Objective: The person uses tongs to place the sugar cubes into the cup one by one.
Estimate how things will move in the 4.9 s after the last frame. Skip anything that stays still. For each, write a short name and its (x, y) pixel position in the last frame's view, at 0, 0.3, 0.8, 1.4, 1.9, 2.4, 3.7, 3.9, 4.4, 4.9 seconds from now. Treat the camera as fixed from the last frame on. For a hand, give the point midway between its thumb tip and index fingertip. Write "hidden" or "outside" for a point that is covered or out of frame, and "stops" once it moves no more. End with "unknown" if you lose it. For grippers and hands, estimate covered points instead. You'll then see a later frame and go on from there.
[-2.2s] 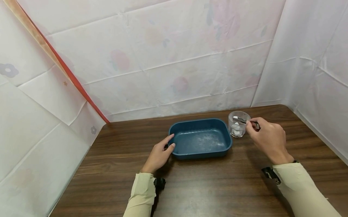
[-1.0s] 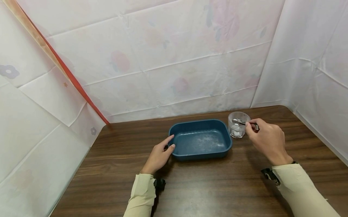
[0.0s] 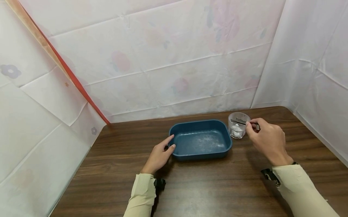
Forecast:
metal tongs: (245, 124) (245, 124) (244, 124) (238, 126) (229, 130) (223, 140) (218, 150) stops
right hand: (246, 124) (245, 124) (245, 123) (239, 126) (230, 132) (223, 139) (218, 148) (217, 149) stops

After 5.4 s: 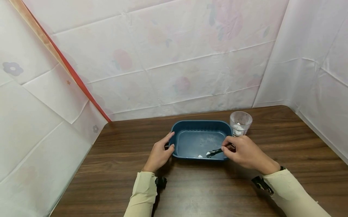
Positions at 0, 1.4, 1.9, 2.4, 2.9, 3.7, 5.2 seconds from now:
metal tongs: (220, 151) (222, 142) (224, 140) (228, 135) (233, 130) (240, 125) (247, 123)
white sugar cube: (208, 153) (210, 143) (211, 140) (215, 133) (219, 126) (227, 121) (237, 119)
right hand: (219, 150) (221, 140) (225, 139) (230, 134) (234, 130) (243, 125) (250, 123)

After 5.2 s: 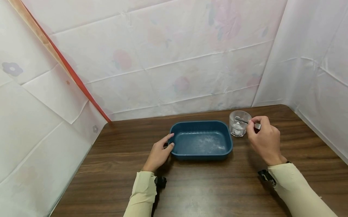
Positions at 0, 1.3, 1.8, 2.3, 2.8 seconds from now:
metal tongs: (246, 122) (247, 123) (242, 123) (234, 128) (225, 135)
right hand: (250, 122) (248, 122) (245, 123) (235, 128) (227, 133)

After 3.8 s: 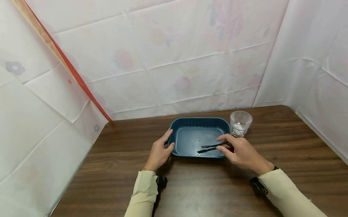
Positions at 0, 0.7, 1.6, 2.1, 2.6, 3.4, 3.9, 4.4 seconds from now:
metal tongs: (215, 147) (214, 151) (214, 151) (215, 147) (217, 146) (219, 142) (220, 140) (222, 139)
white sugar cube: (199, 155) (199, 153) (200, 151) (200, 145) (202, 142) (203, 138) (205, 136) (207, 135)
right hand: (213, 146) (212, 150) (213, 153) (215, 150) (216, 148) (218, 145) (221, 142) (223, 141)

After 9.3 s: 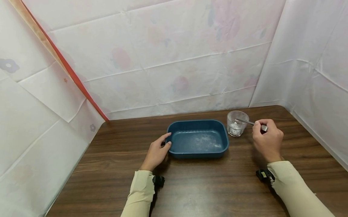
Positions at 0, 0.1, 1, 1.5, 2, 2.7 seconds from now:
metal tongs: (251, 123) (251, 123) (250, 123) (248, 123) (246, 123) (232, 129)
right hand: (255, 123) (255, 123) (255, 123) (253, 123) (250, 124) (235, 130)

